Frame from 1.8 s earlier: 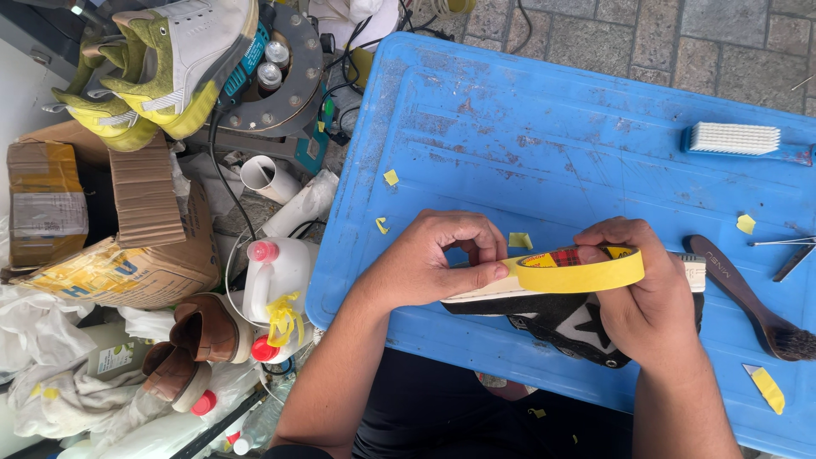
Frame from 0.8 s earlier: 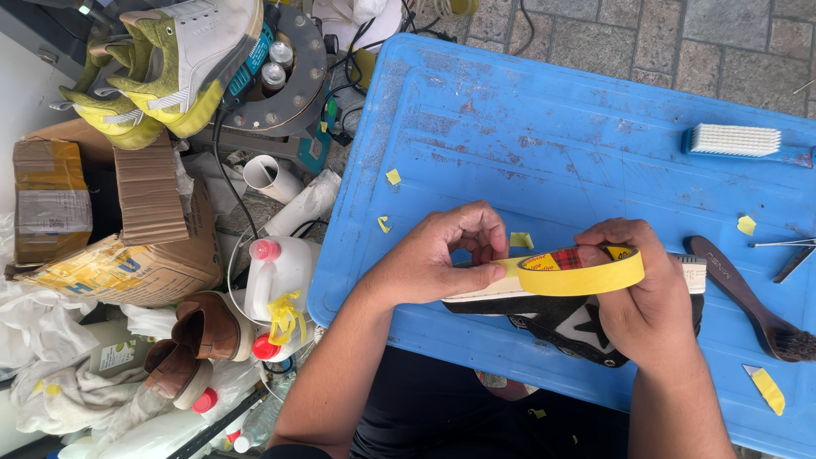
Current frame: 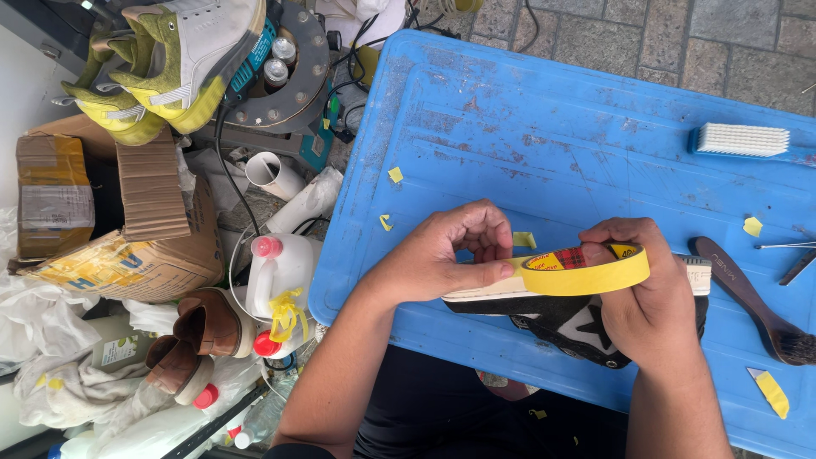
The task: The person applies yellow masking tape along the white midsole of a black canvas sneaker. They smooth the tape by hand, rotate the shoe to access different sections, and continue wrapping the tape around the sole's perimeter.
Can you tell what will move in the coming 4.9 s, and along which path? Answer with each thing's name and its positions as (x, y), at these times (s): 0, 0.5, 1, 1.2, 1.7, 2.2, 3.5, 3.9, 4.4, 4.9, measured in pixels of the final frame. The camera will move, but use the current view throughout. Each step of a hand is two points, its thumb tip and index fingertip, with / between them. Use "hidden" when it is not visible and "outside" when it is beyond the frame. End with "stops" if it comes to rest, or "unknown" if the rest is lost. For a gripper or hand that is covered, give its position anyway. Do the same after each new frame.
black canvas sneaker with star: (576, 312) (575, 313) (575, 313) (575, 314) (576, 317) (574, 317) (580, 313) (574, 308) (562, 299) (567, 314)
yellow masking tape roll: (584, 269) (585, 271) (585, 271) (583, 272) (583, 274) (580, 277) (590, 276) (588, 254) (585, 248) (604, 275)
left hand: (510, 274)/(503, 253) (493, 284)/(504, 246) (503, 276)/(516, 240) (514, 273)/(519, 239) (514, 278)/(518, 246) (516, 282)/(527, 248) (513, 281)/(523, 246) (507, 278)/(517, 243) (508, 265)/(526, 242) (517, 280)/(513, 271)
right hand: (589, 247)/(594, 240) (590, 249)/(596, 241) (590, 248)/(597, 241) (590, 245)/(597, 238) (590, 248)/(596, 241) (574, 257)/(596, 248) (594, 272)/(592, 248) (600, 269)/(621, 258) (582, 260)/(621, 241) (596, 281)/(640, 261)

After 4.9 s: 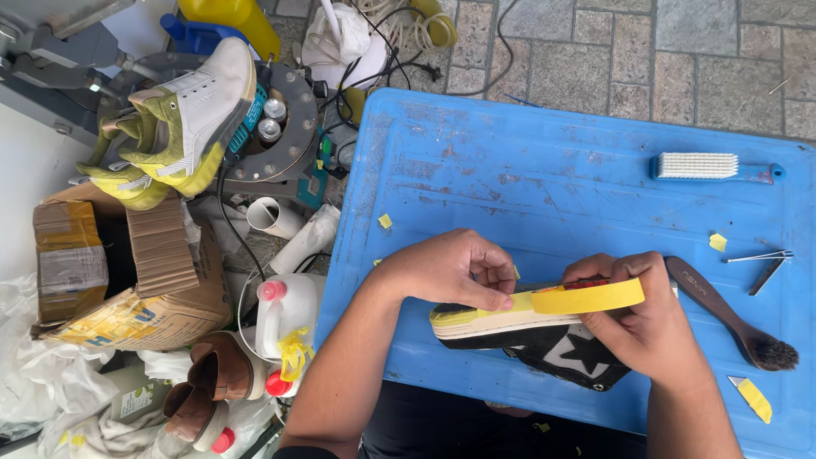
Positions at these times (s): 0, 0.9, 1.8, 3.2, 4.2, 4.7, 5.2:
yellow masking tape roll: (587, 296) (590, 302) (585, 301) (608, 298) stops
left hand: (505, 308)/(503, 298) (506, 321)/(501, 308) (512, 318)/(505, 306) (502, 313)/(502, 303) (505, 309)/(497, 303) (503, 321)/(492, 312) (508, 313)/(498, 308)
right hand: (580, 302)/(617, 281) (579, 302)/(624, 284) (574, 302)/(620, 279) (625, 302)/(624, 288) (683, 304)/(632, 295) stops

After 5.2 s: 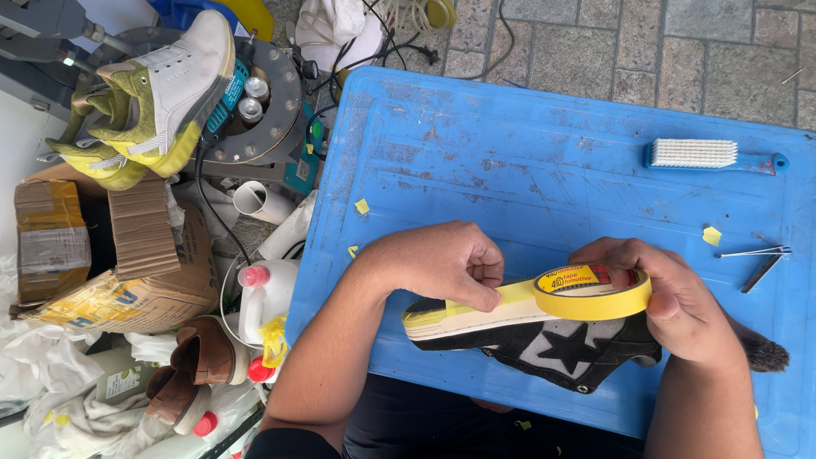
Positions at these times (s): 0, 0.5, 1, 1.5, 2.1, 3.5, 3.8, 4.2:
black canvas sneaker with star: (538, 335) (538, 334) (538, 334) (537, 332) (529, 324) (529, 316) stops
yellow masking tape roll: (592, 291) (591, 290) (589, 291) (587, 284) (592, 292) (593, 278) (592, 268) (592, 266)
left hand: (491, 305)/(482, 300) (498, 299)/(484, 291) (494, 307)/(479, 299) (497, 306)/(485, 297) (464, 322)/(500, 257) (509, 269)/(512, 251) stops
right hand: (666, 304)/(618, 288) (668, 304)/(621, 291) (666, 306)/(618, 292) (582, 302)/(611, 280) (574, 301)/(619, 289) (571, 288)/(621, 277) (584, 283)/(628, 267) (593, 282)/(631, 261)

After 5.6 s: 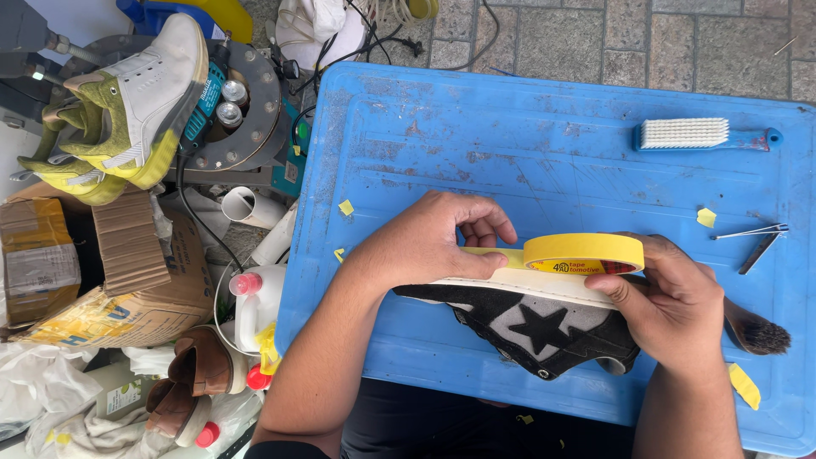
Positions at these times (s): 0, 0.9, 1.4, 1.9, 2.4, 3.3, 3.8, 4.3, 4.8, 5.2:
yellow masking tape roll: (583, 254) (582, 252) (581, 257) (581, 256) (581, 256) (580, 254) (591, 260) (601, 257) (600, 251) (595, 258)
left hand: (500, 269)/(510, 244) (510, 268)/(511, 241) (514, 259)/(510, 233) (508, 271)/(514, 243) (512, 263)/(513, 246) (509, 274)/(515, 246) (505, 274)/(514, 244) (502, 273)/(511, 243) (516, 261)/(513, 250) (514, 267)/(511, 258)
right hand: (592, 278)/(610, 244) (589, 279)/(607, 244) (593, 276)/(616, 233) (592, 273)/(616, 225) (594, 271)/(619, 224) (606, 283)/(623, 223) (617, 279)/(667, 251) (624, 276)/(649, 229) (603, 278)/(667, 237) (609, 285)/(672, 251)

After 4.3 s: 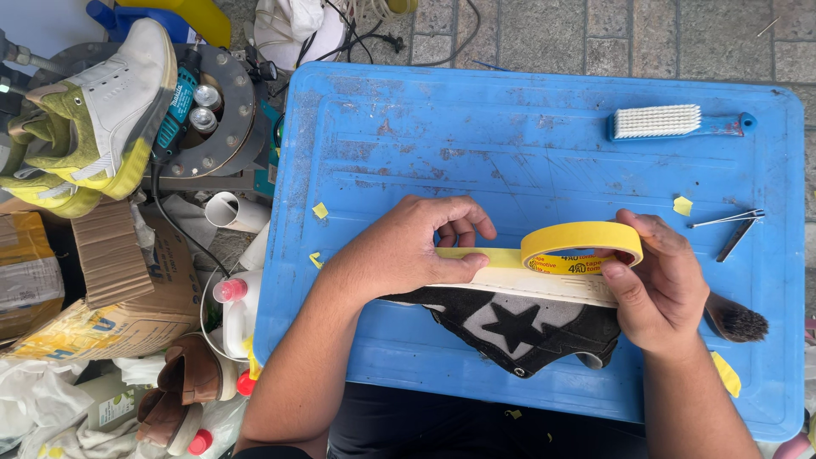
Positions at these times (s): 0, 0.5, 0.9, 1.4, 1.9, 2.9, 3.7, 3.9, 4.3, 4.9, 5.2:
left hand: (480, 269)/(488, 239) (493, 257)/(492, 246) (492, 263)/(489, 254) (491, 266)/(487, 260) (495, 261)/(492, 253) (496, 267)/(496, 254) (493, 264)/(492, 256) (498, 263)/(492, 252) (492, 268)/(488, 257) (495, 268)/(489, 251) (500, 272)/(492, 254)
right hand: (604, 267)/(626, 219) (582, 271)/(643, 227) (590, 277)/(649, 241) (594, 278)/(654, 241) (595, 279)/(653, 239) (601, 278)/(660, 245) (595, 277)/(650, 252) (597, 278)/(648, 252) (595, 278)/(649, 252) (594, 276)/(643, 247) (591, 279)/(641, 247)

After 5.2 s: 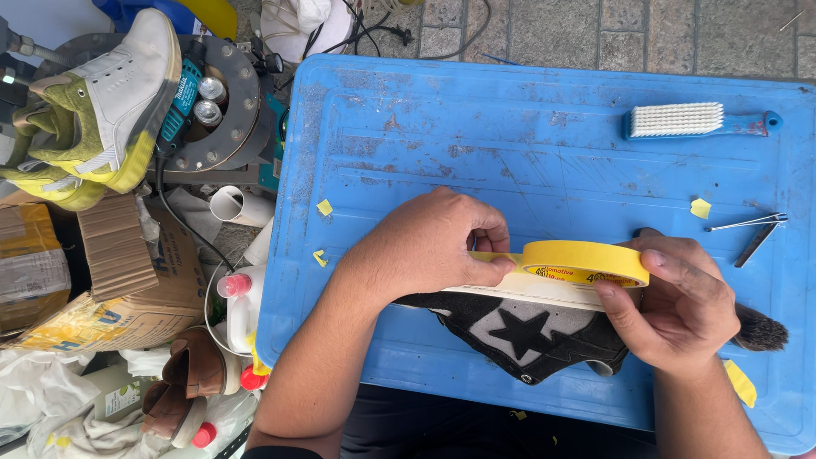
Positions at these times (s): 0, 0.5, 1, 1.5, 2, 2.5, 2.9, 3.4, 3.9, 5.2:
yellow masking tape roll: (585, 264) (581, 251) (580, 258) (587, 259) (596, 257) (597, 255) (592, 253) (595, 254) (600, 280) (587, 273)
left hand: (508, 273)/(499, 255) (510, 270)/(501, 251) (506, 272)/(498, 253) (510, 271)/(493, 253) (509, 269)/(489, 253) (494, 265)/(495, 252) (458, 266)/(488, 244) (489, 272)/(500, 242) (514, 260)/(519, 245) (506, 271)/(517, 254)
right hand: (602, 283)/(656, 250) (586, 288)/(643, 242) (586, 287)/(639, 243) (594, 286)/(647, 244) (612, 277)/(658, 241) (597, 279)/(654, 241) (595, 284)/(649, 235) (594, 286)/(649, 232) (592, 291)/(674, 236) (643, 297)/(623, 259)

